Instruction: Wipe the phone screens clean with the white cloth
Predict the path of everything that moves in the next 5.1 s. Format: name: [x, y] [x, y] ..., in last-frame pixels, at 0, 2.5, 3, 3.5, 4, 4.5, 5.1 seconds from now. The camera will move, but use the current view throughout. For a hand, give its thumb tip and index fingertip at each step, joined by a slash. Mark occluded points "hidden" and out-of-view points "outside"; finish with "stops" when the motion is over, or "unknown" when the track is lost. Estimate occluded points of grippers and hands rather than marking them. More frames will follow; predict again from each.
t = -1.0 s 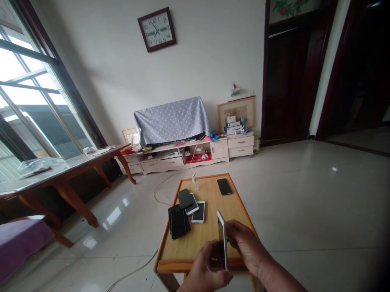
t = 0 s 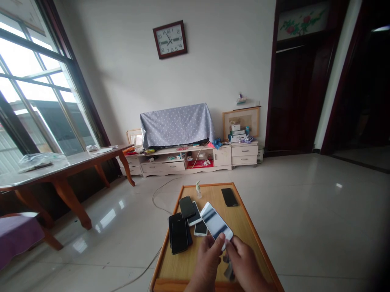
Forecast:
white smartphone: [216, 225] [229, 197] stops
small white cloth: [230, 268] [233, 220] [233, 219] [232, 217] [203, 228] hidden hidden
right hand: [226, 240]/[226, 250] [225, 203]/[234, 206] [224, 202]/[233, 205] [224, 200]/[233, 202] [196, 214]/[200, 219] [186, 212]/[192, 215] [179, 214]/[191, 207]

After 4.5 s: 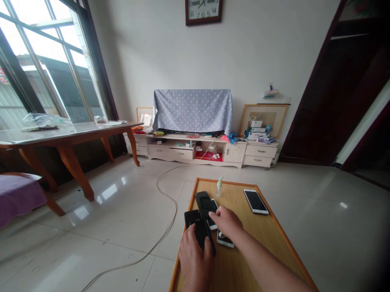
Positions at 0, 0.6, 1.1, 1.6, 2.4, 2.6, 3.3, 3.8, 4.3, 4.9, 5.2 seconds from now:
black smartphone: [205, 204] [204, 202] [203, 202] [204, 202] [224, 214] [238, 232] [243, 271] [258, 270] [256, 271] stops
small white cloth: hidden hidden hidden hidden [235, 238] [254, 269] outside outside [282, 285] [277, 276] [270, 269]
left hand: [203, 238]/[195, 226] [204, 238]/[197, 227] [204, 238]/[198, 228] [204, 238]/[197, 228] [205, 240]/[198, 228] [207, 239]/[199, 227] [250, 274]/[239, 260] [262, 271]/[261, 264] [266, 286]/[255, 263] outside/[250, 269] outside/[249, 273]
right hand: [211, 213]/[217, 218] [200, 212]/[212, 205] [203, 210]/[213, 204] [201, 210]/[211, 204] [229, 213]/[227, 219] [247, 234]/[241, 237] [285, 282]/outside outside/[297, 289] [290, 286]/[286, 284] [287, 272]/[285, 272] [279, 273]/[273, 275]

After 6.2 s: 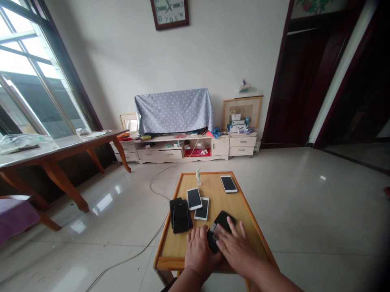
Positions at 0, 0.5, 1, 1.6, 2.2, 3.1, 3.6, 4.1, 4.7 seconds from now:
small white cloth: [214, 230] [209, 231] [214, 220] [226, 216] [220, 236] [212, 240] [209, 229] [211, 232] [230, 218]
right hand: [220, 239]/[215, 228] [214, 235]/[208, 226] [217, 230]/[212, 220] [228, 225]/[225, 217] [226, 242]/[220, 231] [219, 246]/[212, 236] [213, 235]/[207, 227] [217, 238]/[212, 229] [229, 232]/[227, 223]

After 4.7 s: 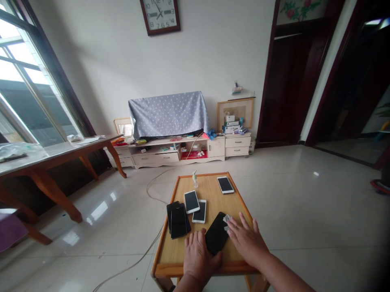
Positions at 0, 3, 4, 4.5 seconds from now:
small white cloth: [227, 220] [220, 218] [206, 232] [219, 222]
left hand: [217, 253]/[206, 232] [211, 249]/[204, 235] [207, 246]/[205, 232] [212, 251]/[207, 236]
right hand: [226, 235]/[224, 225] [217, 233]/[217, 221] [209, 244]/[205, 233] [221, 234]/[218, 225]

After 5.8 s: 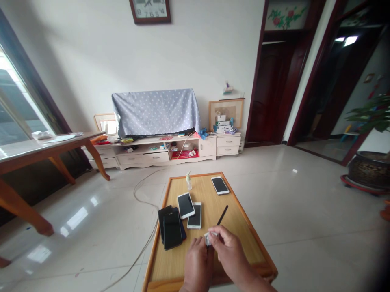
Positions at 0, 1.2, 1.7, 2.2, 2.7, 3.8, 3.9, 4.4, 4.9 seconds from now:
black smartphone: [219, 221] [220, 233] [215, 226] [212, 225] [212, 226] [214, 228] [211, 226] stops
small white cloth: [208, 238] [233, 209] [216, 236] hidden hidden hidden hidden hidden hidden
left hand: [212, 243]/[216, 245] [218, 245]/[221, 246] [209, 239]/[214, 240] [208, 240]/[212, 237] [207, 243]/[211, 238] [208, 244]/[213, 243] [205, 241]/[209, 234] [203, 239]/[207, 233] [205, 239]/[209, 239]
right hand: [212, 234]/[209, 232] [234, 211]/[234, 205] [222, 230]/[219, 227] [215, 245]/[206, 229] [208, 250]/[206, 223] [210, 245]/[211, 218] [203, 261]/[203, 228] [210, 249]/[208, 221] [218, 233]/[218, 210]

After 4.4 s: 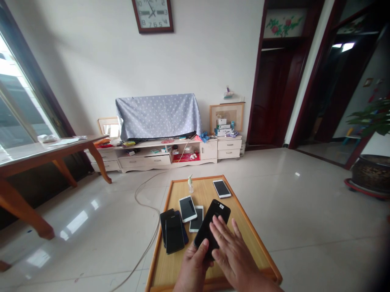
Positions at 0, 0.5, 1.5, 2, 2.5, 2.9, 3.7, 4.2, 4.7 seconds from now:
black smartphone: [212, 228] [212, 230] [214, 230] [214, 228] [217, 240] [215, 230] [209, 231] [217, 231] [216, 233]
left hand: [206, 243]/[210, 237] [208, 243]/[211, 243] [210, 244]/[214, 243] [208, 244]/[211, 239] [216, 250]/[220, 255] [210, 244]/[214, 242] [205, 242]/[210, 241] [212, 245]/[217, 244] [210, 245]/[217, 246]
right hand: [213, 253]/[211, 225] [220, 237]/[221, 214] [213, 250]/[213, 223] [212, 253]/[210, 226] [220, 231]/[221, 210] [212, 249]/[212, 224] [219, 232]/[220, 211] [230, 222]/[226, 216] [230, 217]/[225, 214]

